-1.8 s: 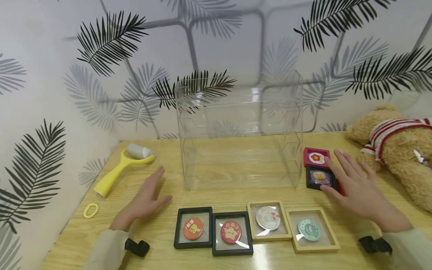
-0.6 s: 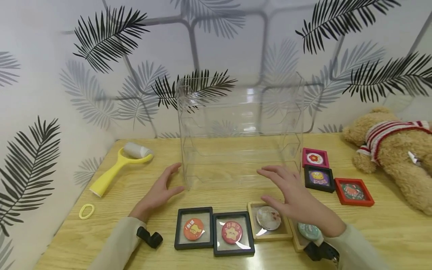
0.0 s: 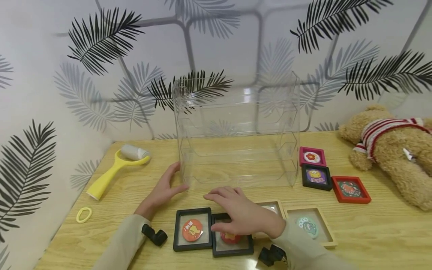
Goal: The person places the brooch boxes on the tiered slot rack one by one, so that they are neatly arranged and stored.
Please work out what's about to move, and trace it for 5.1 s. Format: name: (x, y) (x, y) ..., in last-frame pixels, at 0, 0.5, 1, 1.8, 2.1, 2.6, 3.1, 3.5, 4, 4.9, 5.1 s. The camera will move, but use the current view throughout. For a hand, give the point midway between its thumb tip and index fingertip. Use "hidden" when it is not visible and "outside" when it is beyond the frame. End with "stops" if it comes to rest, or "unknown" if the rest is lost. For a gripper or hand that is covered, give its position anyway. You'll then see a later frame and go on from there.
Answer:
black box with orange brooch: (192, 229) (192, 229) (192, 229) (183, 222) (187, 224) (191, 190) (202, 85) (206, 72) (203, 86) stops
right hand: (209, 205) (198, 220) (197, 218) (193, 210) (196, 199) (205, 167) (221, 81) (218, 64) (212, 76) (229, 110) (234, 124)

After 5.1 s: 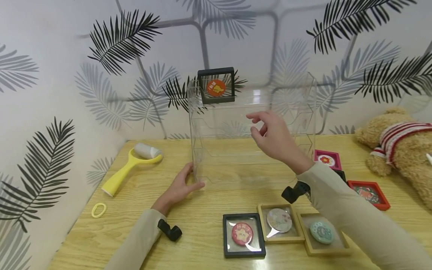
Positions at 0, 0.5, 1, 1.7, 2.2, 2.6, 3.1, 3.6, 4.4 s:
black box with red star brooch: (243, 235) (243, 235) (243, 235) (242, 234) (240, 229) (236, 222) (233, 218) (237, 188) (259, 109)
right hand: (247, 124) (253, 162) (248, 203) (247, 228) (245, 221) (244, 215) (242, 209) (250, 174) (276, 105)

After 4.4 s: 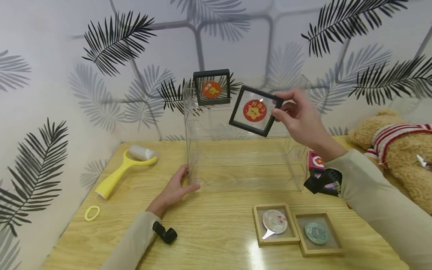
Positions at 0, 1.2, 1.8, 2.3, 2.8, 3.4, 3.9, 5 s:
black box with red star brooch: (255, 111) (261, 85) stops
beige box with white brooch: (275, 223) (275, 223) (275, 223) (275, 223) (275, 223) (275, 223) (277, 224) (270, 215)
right hand: (272, 108) (273, 78) (287, 98) (285, 146) (289, 188) (280, 210) (277, 216) (273, 203)

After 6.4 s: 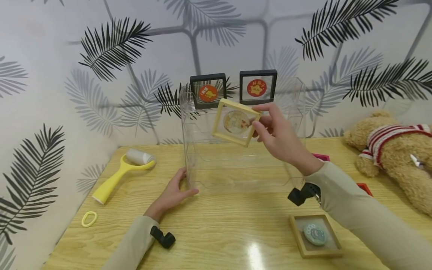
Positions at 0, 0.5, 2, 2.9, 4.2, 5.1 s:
beige box with white brooch: (236, 123) (223, 116) (217, 121) stops
beige box with teal brooch: (315, 235) (315, 235) (315, 235) (315, 235) (317, 237) (309, 226)
right hand: (251, 119) (237, 107) (254, 139) (297, 199) (322, 225) (313, 205)

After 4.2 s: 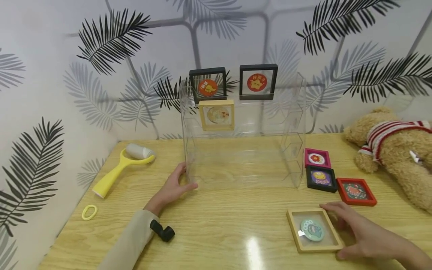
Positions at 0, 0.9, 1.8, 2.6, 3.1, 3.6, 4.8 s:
beige box with teal brooch: (314, 230) (306, 220) (287, 149) (266, 104) (261, 113) stops
right hand: (319, 219) (311, 199) (303, 145) (281, 101) (275, 105) (287, 108) (312, 145)

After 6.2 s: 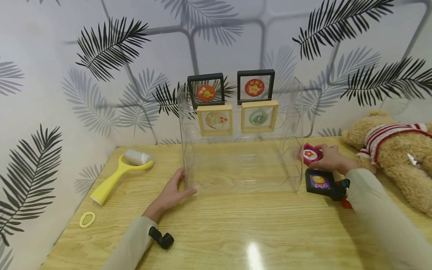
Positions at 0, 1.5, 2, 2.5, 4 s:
pink box with flower brooch: (310, 154) (333, 124) (286, 126) (235, 139) (219, 153)
right hand: (305, 155) (337, 126) (294, 127) (243, 136) (258, 149)

